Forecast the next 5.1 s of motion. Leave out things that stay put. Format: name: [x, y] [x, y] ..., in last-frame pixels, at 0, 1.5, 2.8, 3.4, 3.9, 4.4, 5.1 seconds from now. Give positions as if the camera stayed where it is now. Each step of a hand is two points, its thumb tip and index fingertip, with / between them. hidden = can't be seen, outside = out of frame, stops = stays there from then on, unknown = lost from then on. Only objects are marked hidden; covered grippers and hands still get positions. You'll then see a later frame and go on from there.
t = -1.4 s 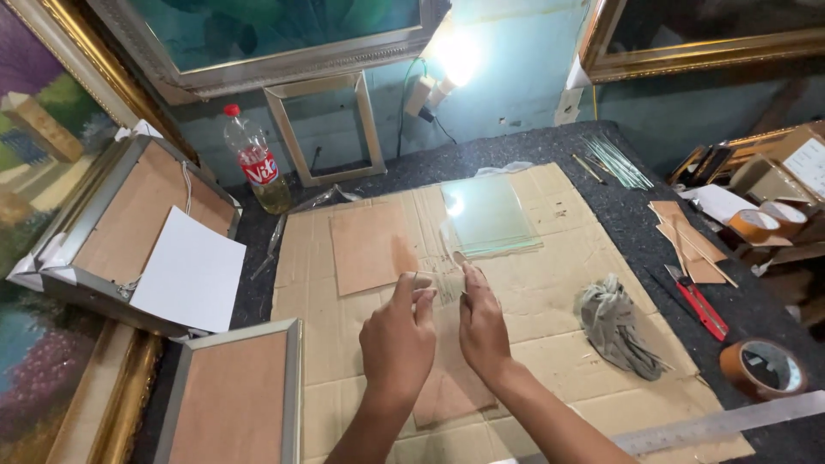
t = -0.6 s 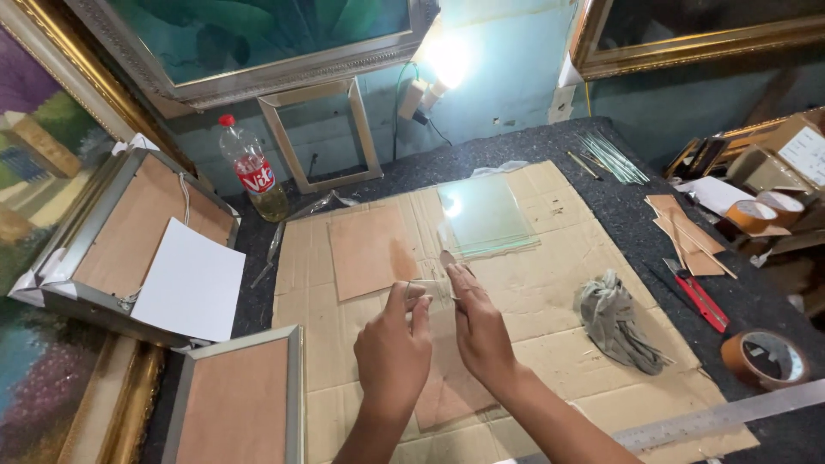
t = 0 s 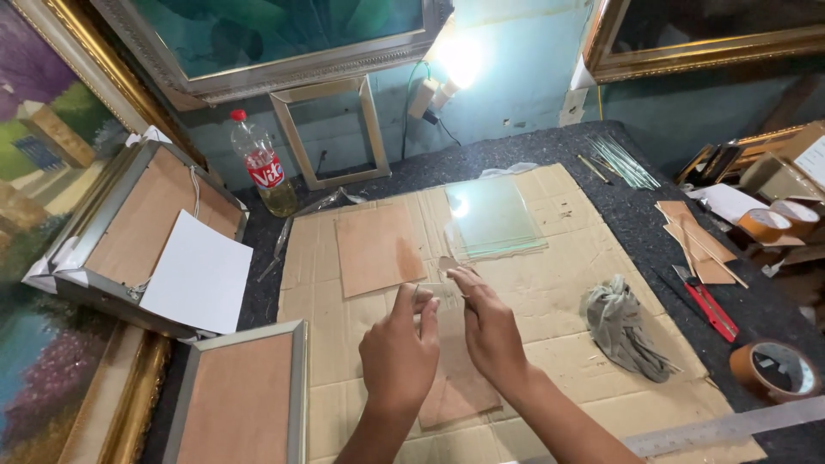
clear glass pane: [441, 353] [425, 358] [418, 354] [425, 352] [418, 354] [423, 351] [416, 356]
folded piece of sandpaper: [449, 266] [434, 277] [421, 277] [455, 260] [445, 262] [447, 265] [415, 270]
left hand: [431, 305]/[426, 303] [424, 315]/[422, 286] [410, 301]/[409, 293] [421, 301]/[417, 302] [421, 298]/[418, 305] [406, 292]/[419, 301] [403, 292]/[415, 296]
right hand: [471, 300]/[450, 272] [453, 316]/[423, 287] [441, 313]/[421, 275] [459, 299]/[456, 265] [444, 310]/[445, 268] [451, 315]/[446, 274] [427, 306]/[416, 271]

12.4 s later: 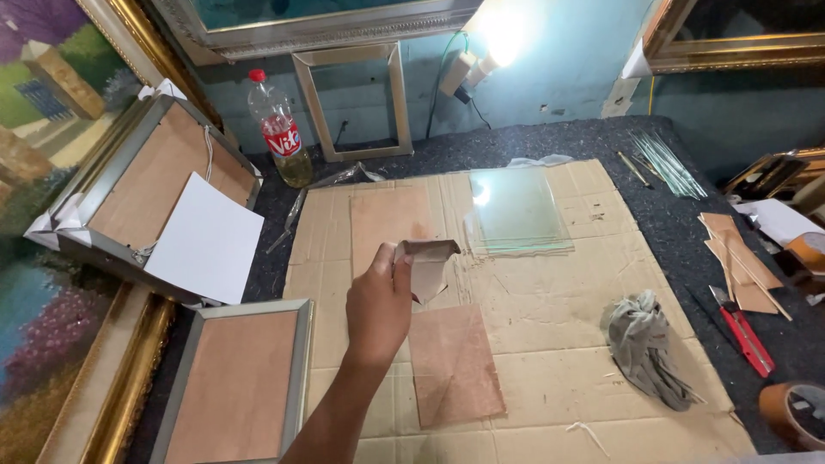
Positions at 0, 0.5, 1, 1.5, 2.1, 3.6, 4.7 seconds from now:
clear glass pane: [425, 329] [427, 334] [439, 360] [452, 372] [480, 377] [435, 350] [428, 366]
folded piece of sandpaper: [429, 264] [437, 266] [451, 278] [444, 264] [477, 272] [452, 260] [426, 300]
left hand: [405, 259]/[407, 268] [413, 259]/[415, 261] [434, 277]/[433, 278] [443, 295]/[448, 288] [463, 311]/[461, 295] [428, 290]/[433, 293] [417, 305]/[424, 292]
right hand: [620, 453]/[635, 461] [608, 431]/[627, 441] [430, 344]/[448, 297] [466, 310]/[450, 257] [485, 322]/[478, 267] [465, 313]/[455, 264] [445, 315]/[416, 286]

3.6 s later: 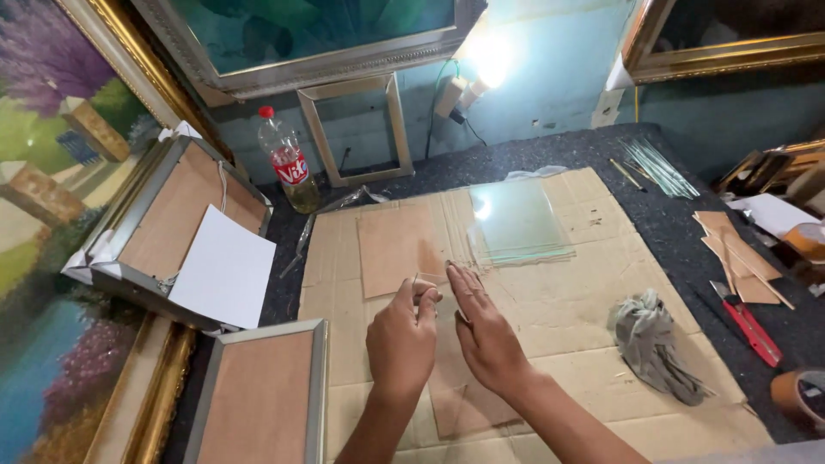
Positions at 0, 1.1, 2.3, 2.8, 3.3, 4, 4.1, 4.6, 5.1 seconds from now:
clear glass pane: [441, 351] [435, 367] [444, 366] [434, 368] [443, 365] [434, 365] [433, 363] [442, 365] [433, 368]
folded piece of sandpaper: [451, 268] [428, 302] [452, 281] [442, 286] [485, 283] [463, 285] [471, 284] [479, 284] [445, 287]
left hand: [431, 295]/[435, 298] [421, 310]/[427, 298] [440, 305]/[442, 307] [425, 311]/[426, 310] [428, 311]/[424, 312] [418, 314]/[414, 311] stops
right hand: [468, 317]/[454, 271] [447, 316]/[418, 290] [468, 326]/[453, 282] [458, 333]/[444, 286] [486, 321]/[481, 279] [471, 324]/[466, 279] [472, 317]/[474, 277] [480, 318]/[477, 278] [456, 327]/[446, 284]

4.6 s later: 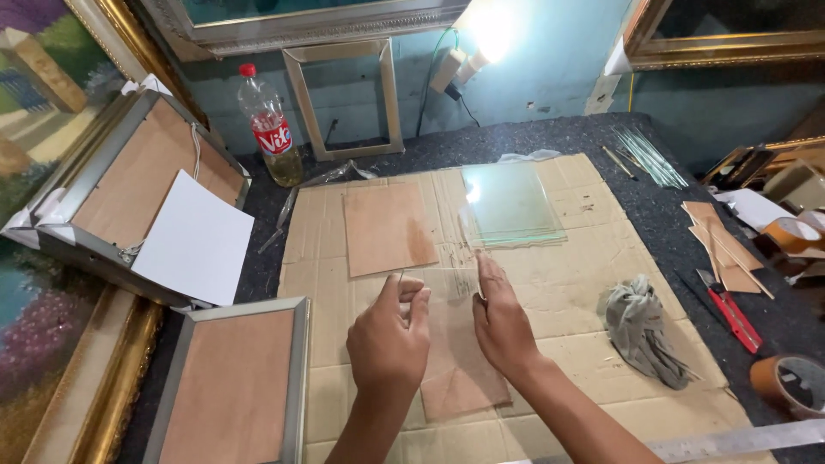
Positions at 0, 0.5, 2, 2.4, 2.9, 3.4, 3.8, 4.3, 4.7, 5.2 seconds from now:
clear glass pane: [441, 344] [431, 348] [437, 347] [436, 347] [432, 351] [427, 356] [445, 364] [476, 382] [474, 362] [474, 349]
folded piece of sandpaper: [478, 262] [445, 262] [456, 261] [450, 284] [430, 290] [438, 292] [462, 270] [477, 284] [483, 276] [492, 269]
left hand: [426, 296]/[418, 291] [420, 294]/[413, 289] [427, 295]/[422, 294] [427, 295]/[419, 291] [423, 302]/[417, 285] [429, 301]/[425, 299] [433, 304]/[428, 302] [455, 321]/[449, 321] [454, 306]/[445, 304] [462, 293]/[454, 294]
right hand: [478, 297]/[476, 256] [454, 305]/[446, 259] [462, 300]/[451, 261] [457, 299]/[435, 272] [443, 299]/[419, 276] [449, 303]/[429, 270] [462, 305]/[461, 264] [484, 310]/[483, 265] [483, 301]/[483, 259] [494, 303]/[492, 259]

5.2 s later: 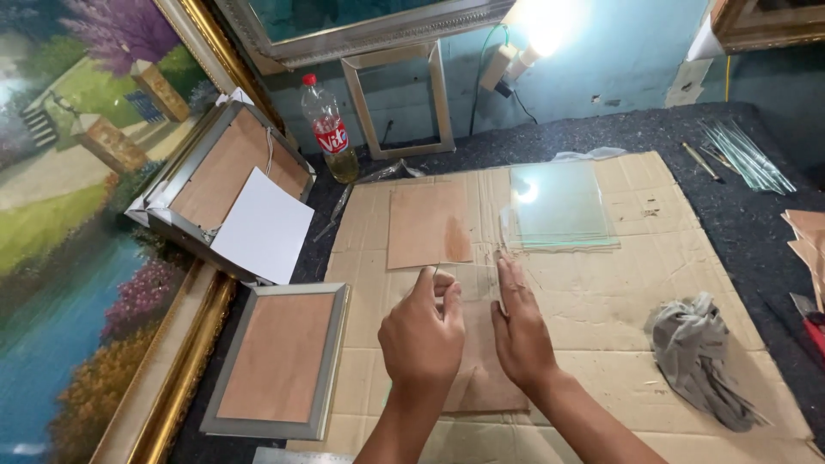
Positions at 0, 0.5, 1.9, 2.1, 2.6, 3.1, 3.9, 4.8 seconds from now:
clear glass pane: [462, 342] [470, 340] [462, 347] [464, 348] [466, 355] [467, 355] [452, 347] [441, 348]
folded piece of sandpaper: [499, 267] [500, 268] [470, 277] [461, 282] [474, 284] [493, 274] [478, 269] [452, 270]
left hand: [454, 287]/[449, 287] [464, 286]/[457, 286] [457, 289]/[454, 282] [459, 299]/[458, 266] [466, 298]/[467, 296] [459, 293]/[455, 298] [441, 295]/[437, 302] [430, 298]/[427, 304]
right hand: [499, 301]/[500, 257] [502, 293]/[495, 258] [478, 298]/[462, 264] [470, 299]/[456, 269] [483, 298]/[473, 264] [499, 299]/[490, 255] [484, 300]/[481, 259] [460, 301]/[457, 262]

